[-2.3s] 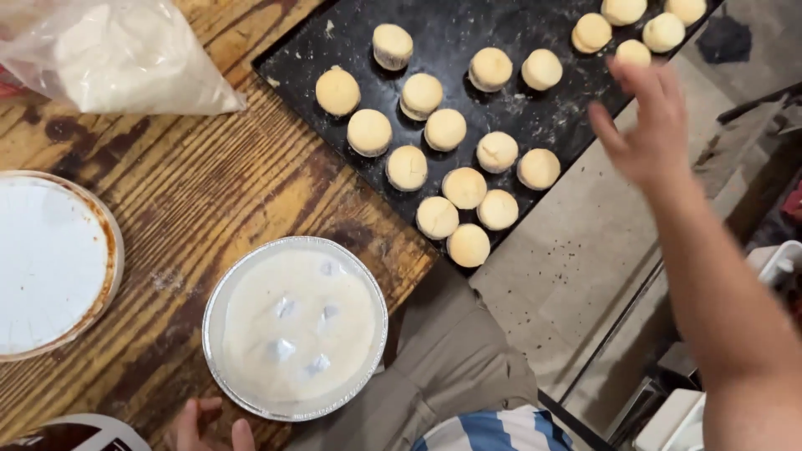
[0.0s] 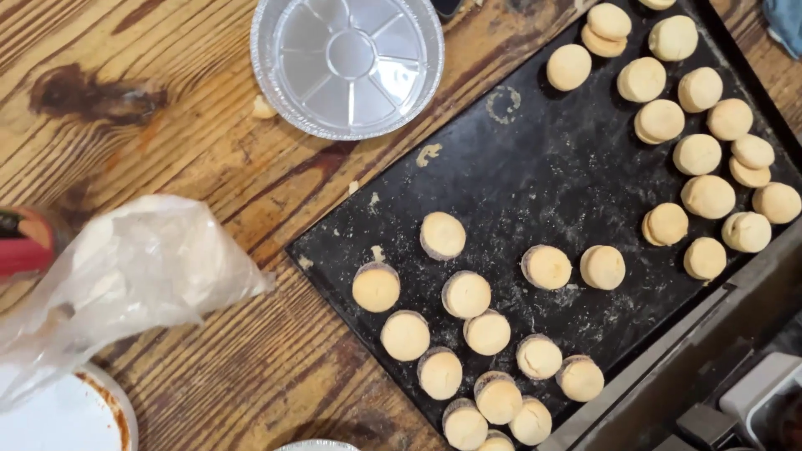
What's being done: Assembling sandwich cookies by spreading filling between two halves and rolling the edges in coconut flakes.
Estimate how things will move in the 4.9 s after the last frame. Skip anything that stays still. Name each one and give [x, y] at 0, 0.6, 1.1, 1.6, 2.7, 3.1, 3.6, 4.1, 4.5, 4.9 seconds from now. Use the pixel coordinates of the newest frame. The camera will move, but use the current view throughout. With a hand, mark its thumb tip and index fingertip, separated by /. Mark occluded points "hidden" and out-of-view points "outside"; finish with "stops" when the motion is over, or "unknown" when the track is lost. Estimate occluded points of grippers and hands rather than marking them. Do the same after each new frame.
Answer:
round cookie half (sandwich base): [604, 266] [604, 266] [604, 266] [587, 272] hidden hidden [596, 320] [592, 338] [588, 337] outside
round cookie half (sandwich top): hidden hidden hidden hidden hidden hidden hidden [643, 354] outside outside
coconut-edged sandwich cookie: [546, 267] [546, 267] [546, 267] [546, 267] [526, 314] [533, 339] stops

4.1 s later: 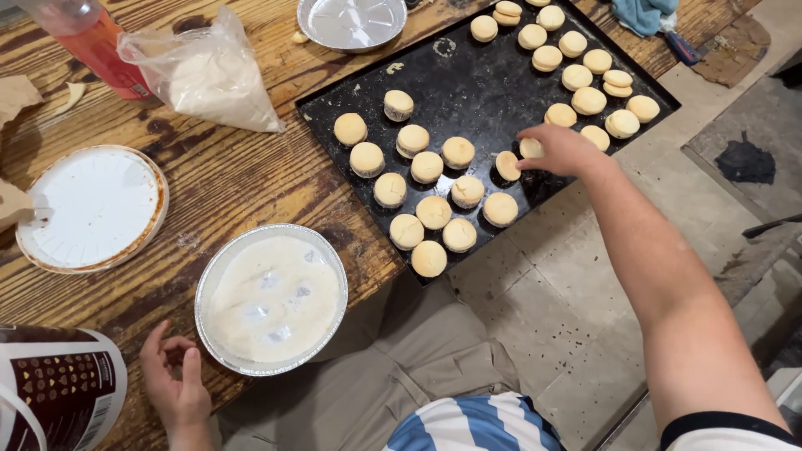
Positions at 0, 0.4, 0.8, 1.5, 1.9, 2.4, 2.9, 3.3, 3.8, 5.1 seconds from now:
round cookie half (sandwich base): [508, 165] [504, 165] [371, 278] [221, 432] outside outside outside outside outside [152, 441]
round cookie half (sandwich top): [531, 148] [532, 156] [532, 165] stops
black-handled spoon: hidden hidden hidden outside outside outside outside outside outside [189, 408]
left hand: [191, 347]/[166, 323] [172, 353]/[131, 339] [261, 406]/[234, 337] outside/[173, 415] outside/[156, 447] outside outside outside outside outside/[100, 427]
right hand: [515, 166]/[519, 136] [500, 189]/[495, 149] [380, 307]/[349, 258] outside outside outside outside outside outside [254, 386]/[242, 370]

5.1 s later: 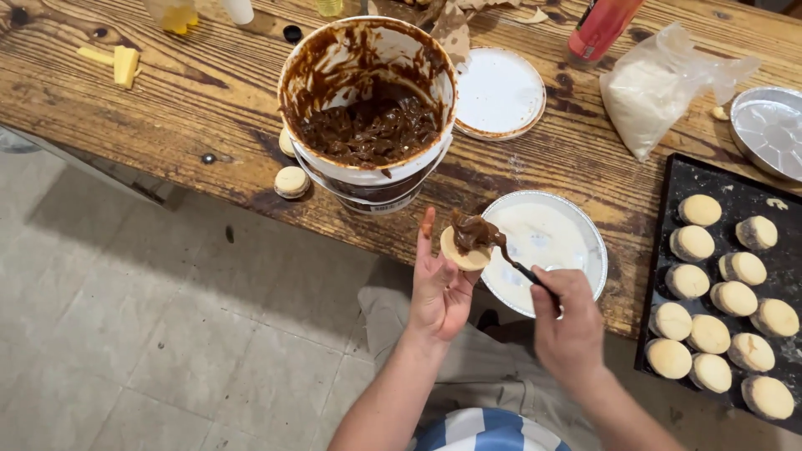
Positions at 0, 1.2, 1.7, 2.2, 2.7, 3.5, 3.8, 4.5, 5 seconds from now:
round cookie half (sandwich base): [464, 251] [479, 257] [463, 254] [467, 257] [483, 280] [495, 272] [492, 274] [477, 278] [499, 276]
black-handled spoon: [511, 259] [530, 284] [520, 289] [552, 311] [560, 290] [566, 285] [560, 266] [462, 98] hidden
left hand: [450, 263]/[431, 210] [476, 271]/[449, 216] [460, 265]/[444, 223] [464, 273]/[435, 218] [468, 278]/[470, 223] [485, 286]/[473, 228] [480, 288]/[471, 224] [472, 295]/[456, 230] [504, 287]/[485, 218]
right hand: [537, 290]/[538, 273] [543, 320]/[550, 298] [540, 326]/[543, 309] [580, 349]/[577, 326] [594, 324]/[584, 299] [605, 314]/[593, 294] [600, 301]/[582, 280] [472, 93]/[494, 83] outside

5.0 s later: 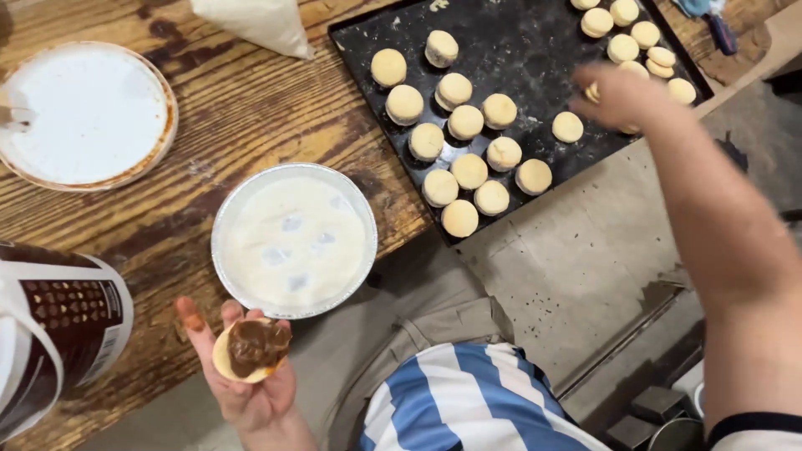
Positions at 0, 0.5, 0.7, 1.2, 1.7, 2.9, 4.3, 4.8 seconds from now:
round cookie half (sandwich base): [247, 352] [324, 290] [339, 285] [356, 309] [337, 298] [322, 305] [357, 269] [384, 256]
round cookie half (sandwich top): [568, 127] [484, 203] [435, 248] [363, 299] [367, 283] [345, 287] [333, 282] [356, 233]
left hand: [246, 378]/[185, 302] [313, 320]/[268, 256] [323, 315]/[280, 249] [343, 336]/[286, 261] [343, 321]/[268, 269] [331, 325]/[246, 250] [342, 311]/[249, 265] [363, 272]/[291, 175]

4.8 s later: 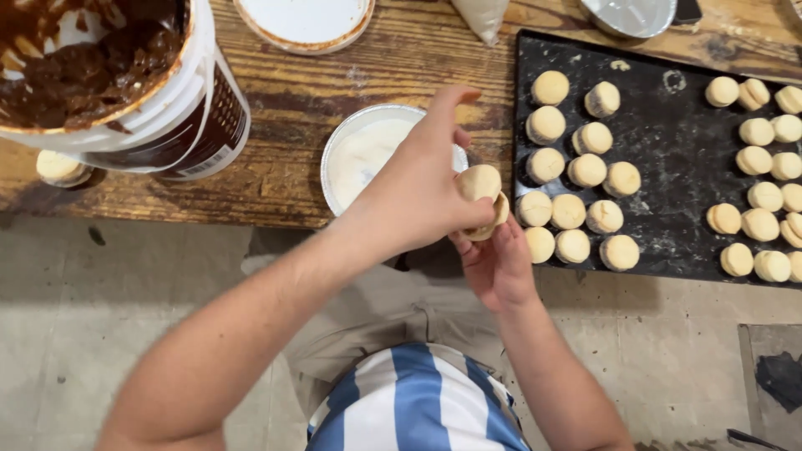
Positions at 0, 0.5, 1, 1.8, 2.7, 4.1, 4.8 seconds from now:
round cookie half (sandwich base): [489, 218] [521, 228] [549, 233] [575, 245] [558, 254] [563, 253] [606, 258]
round cookie half (sandwich top): [479, 185] [523, 184] [573, 182] [570, 212] [548, 222] [561, 223] [591, 231]
left hand: [485, 209]/[478, 99] [590, 226]/[609, 105] [587, 224]/[608, 102] [591, 245]/[602, 136] [567, 259]/[566, 132] [588, 251]/[622, 139] [626, 265]/[642, 134]
right hand: [501, 223]/[478, 189] [543, 226]/[514, 200] [569, 237]/[527, 203] [529, 251]/[597, 215] [543, 278]/[559, 213] [585, 244]/[522, 221] [544, 260]/[620, 251]

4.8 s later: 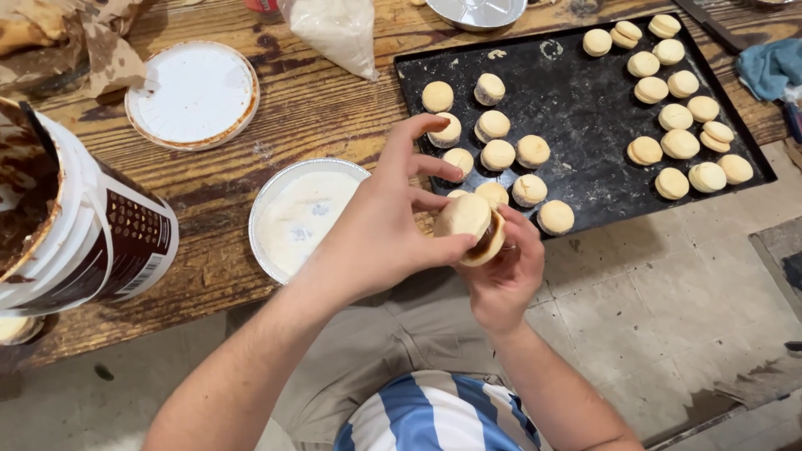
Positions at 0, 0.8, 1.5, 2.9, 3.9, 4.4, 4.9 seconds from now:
round cookie half (sandwich base): [484, 241] [505, 246] [504, 233] [496, 248] [476, 254] [447, 267] [438, 271]
round cookie half (sandwich top): [462, 222] [479, 225] [481, 219] [489, 224] [472, 226] [436, 243] [422, 257]
left hand: [476, 245]/[449, 130] [483, 246]/[451, 148] [487, 238]/[487, 147] [497, 263]/[513, 174] [481, 269]/[466, 177] [450, 281]/[401, 199] [429, 294]/[388, 227]
right hand: [454, 258]/[508, 227] [485, 255]/[511, 260] [514, 246]/[485, 205] [511, 228]/[453, 239] [465, 290]/[474, 201] [457, 288]/[442, 232] [445, 286]/[434, 249]

